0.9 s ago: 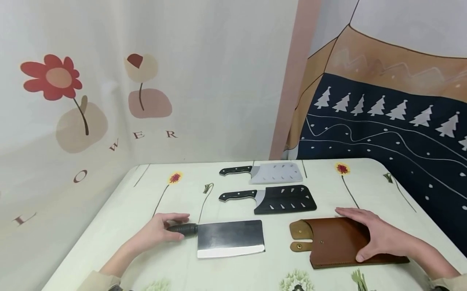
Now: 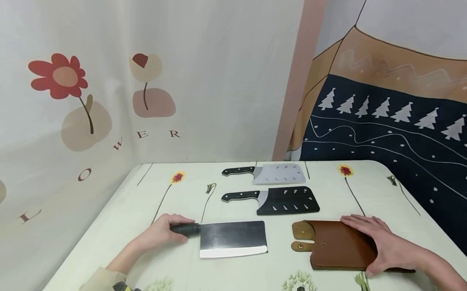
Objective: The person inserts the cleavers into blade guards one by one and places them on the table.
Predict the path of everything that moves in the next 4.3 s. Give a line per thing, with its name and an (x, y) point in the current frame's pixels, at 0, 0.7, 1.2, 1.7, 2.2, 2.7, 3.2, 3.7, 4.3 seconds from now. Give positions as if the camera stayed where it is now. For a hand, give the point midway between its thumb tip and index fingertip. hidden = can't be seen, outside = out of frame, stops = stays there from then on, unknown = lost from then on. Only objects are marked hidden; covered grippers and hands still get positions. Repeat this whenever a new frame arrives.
steel cleaver with round black handle: (220, 238) (218, 235) (222, 224) (230, 221) (233, 221) (239, 220) (243, 220) (247, 221) (252, 224)
brown leather blade sheath: (344, 244) (340, 240) (328, 231) (320, 226) (317, 225) (313, 222) (308, 221) (306, 223) (302, 229)
left hand: (185, 232) (183, 224) (187, 216) (195, 212) (198, 212) (204, 210) (210, 210) (215, 212) (222, 215)
right hand: (344, 245) (340, 242) (326, 232) (318, 227) (315, 225) (310, 222) (306, 221) (304, 222) (299, 226)

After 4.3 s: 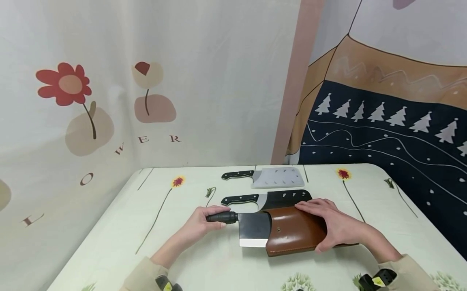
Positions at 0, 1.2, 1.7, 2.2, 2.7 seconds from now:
brown leather blade sheath: (300, 230) (292, 230) (287, 238) (287, 242) (288, 246)
left hand: (221, 218) (237, 219) (242, 224) (241, 231) (240, 235)
right hand: (297, 228) (290, 230) (285, 237) (285, 237) (292, 236)

